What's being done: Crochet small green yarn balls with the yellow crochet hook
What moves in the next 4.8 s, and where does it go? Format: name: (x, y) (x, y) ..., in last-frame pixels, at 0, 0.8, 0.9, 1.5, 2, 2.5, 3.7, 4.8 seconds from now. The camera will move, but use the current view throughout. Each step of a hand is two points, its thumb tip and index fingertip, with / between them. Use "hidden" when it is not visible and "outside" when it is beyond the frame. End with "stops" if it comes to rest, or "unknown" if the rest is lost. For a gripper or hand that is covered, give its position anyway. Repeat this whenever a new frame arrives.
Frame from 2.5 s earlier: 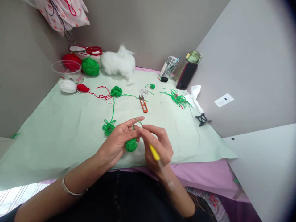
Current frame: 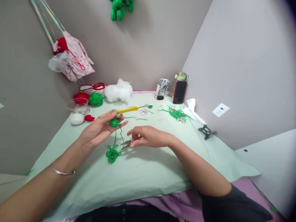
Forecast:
yellow crochet hook: (129, 110) (140, 122) (138, 126) (143, 122) (149, 117) (146, 118) (130, 143) (175, 106)
small green crocheted ball: (114, 123) (123, 129) (123, 130) (128, 137) (135, 130) (130, 130) (155, 108) (155, 108)
orange thread snips: (130, 142) (136, 140) stops
loose tangle of green yarn: (112, 154) (112, 154) (112, 154) (112, 154) (112, 154) (112, 154) (112, 154) (127, 139)
left hand: (119, 111)/(116, 115) (133, 128)/(132, 126) (131, 127)/(132, 125) (131, 127)/(132, 133) (130, 129)/(133, 124) (125, 120)/(130, 132) (114, 115)/(118, 119) (124, 138)/(126, 136)
right hand: (128, 146)/(127, 137) (136, 121)/(135, 128) (130, 126)/(133, 134) (133, 123)/(135, 129) (139, 116)/(141, 122) (137, 119)/(139, 124) (126, 144)/(123, 145) (167, 104)/(169, 103)

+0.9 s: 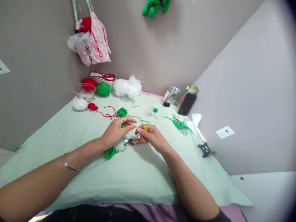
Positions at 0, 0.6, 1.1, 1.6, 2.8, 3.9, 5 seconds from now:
yellow crochet hook: (145, 128) (152, 126) (159, 121) (155, 122) (130, 142) (184, 116) (149, 122)
small green crocheted ball: (123, 126) (126, 135) (135, 129) (130, 129) (160, 112) stops
loose tangle of green yarn: (110, 152) (110, 152) (110, 152) (110, 152) (110, 152) (128, 138) (109, 114)
green yarn strand with starting stitches: hidden hidden hidden hidden hidden (149, 127) (143, 123)
left hand: (138, 127)/(138, 125) (137, 128)/(137, 133) (136, 129)/(140, 125) (133, 119)/(135, 132) (123, 111)/(126, 116) (126, 136)/(128, 135) (119, 111)/(119, 101)
right hand: (138, 127)/(137, 135) (142, 124)/(142, 130) (149, 118)/(149, 125) (147, 120)/(146, 127) (126, 143)/(122, 143) (176, 113)/(178, 112) (140, 120)/(139, 128)

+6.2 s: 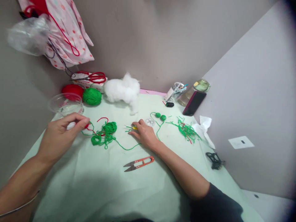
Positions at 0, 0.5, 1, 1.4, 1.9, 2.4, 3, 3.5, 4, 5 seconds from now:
yellow crochet hook: (135, 128) (156, 146) (153, 141) (156, 142) (150, 147) (153, 145) (164, 133) (155, 133) (160, 132) (161, 135)
green yarn strand with starting stitches: (138, 144) (150, 147) (143, 145) (142, 142) (137, 147) (137, 142) (145, 128) (146, 130) (144, 131) (146, 133)
left hand: (88, 122)/(89, 123) (99, 123)/(99, 117) (139, 145)/(144, 145) (131, 133)/(131, 138) (137, 136)/(136, 141) (137, 133)/(146, 144) (140, 124)/(140, 124) (145, 125)/(147, 136) (143, 124)/(143, 135) (146, 136)/(146, 136)
right hand: (130, 131)/(132, 126) (155, 148)/(157, 150) (141, 146)/(144, 143) (144, 148)/(142, 144) (138, 150)/(137, 153) (140, 143)/(137, 144) (154, 129)/(147, 129) (148, 129)/(146, 141) (151, 130)/(149, 130) (147, 133)/(148, 137)

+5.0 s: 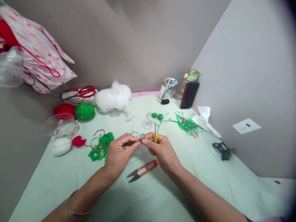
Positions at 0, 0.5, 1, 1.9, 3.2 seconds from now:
yellow crochet hook: (155, 139) (166, 138) (173, 155) (167, 163) (169, 142)
green yarn strand with starting stitches: (142, 139) (141, 140) (139, 137) (142, 140) (149, 151)
left hand: (141, 142)/(141, 143) (143, 139)/(140, 143) (137, 137)/(135, 140) (143, 140)/(141, 144) (127, 125)/(143, 130)
right hand: (140, 140)/(143, 142) (160, 125)/(151, 136) (155, 147)/(150, 145) (151, 152)/(144, 145) (157, 143)/(151, 142)

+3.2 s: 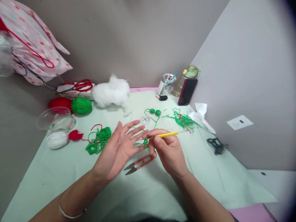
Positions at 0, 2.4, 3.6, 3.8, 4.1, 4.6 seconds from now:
yellow crochet hook: (166, 135) (130, 100) (161, 153) (159, 154) (166, 145) (167, 141)
green yarn strand with starting stitches: (146, 143) (111, 98) (139, 142) (140, 142) (139, 141) (141, 144)
left hand: (124, 118)/(140, 123) (112, 96)/(107, 94) (141, 139)/(137, 124) (141, 138)/(143, 129) (142, 140)/(140, 125) (144, 144)/(143, 126)

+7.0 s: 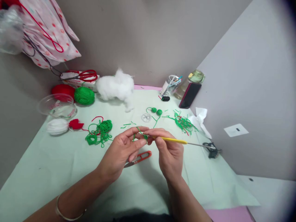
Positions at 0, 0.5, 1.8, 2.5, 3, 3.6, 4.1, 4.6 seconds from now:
yellow crochet hook: (173, 141) (178, 135) (161, 155) (173, 135) (174, 135) (177, 136) (177, 135) (164, 132)
left hand: (148, 137)/(148, 129) (145, 135)/(146, 128) (144, 135)/(147, 129) (146, 135)/(147, 132) (146, 135)/(144, 136) (145, 134)/(145, 136) (146, 134)/(145, 137) (147, 135)/(143, 136)
right hand: (157, 135)/(149, 135) (165, 133)/(157, 133) (151, 141)/(145, 136) (158, 134)/(152, 133) (162, 132)/(154, 131) (166, 133)/(158, 133) (164, 132)/(156, 134) (158, 130)/(151, 132)

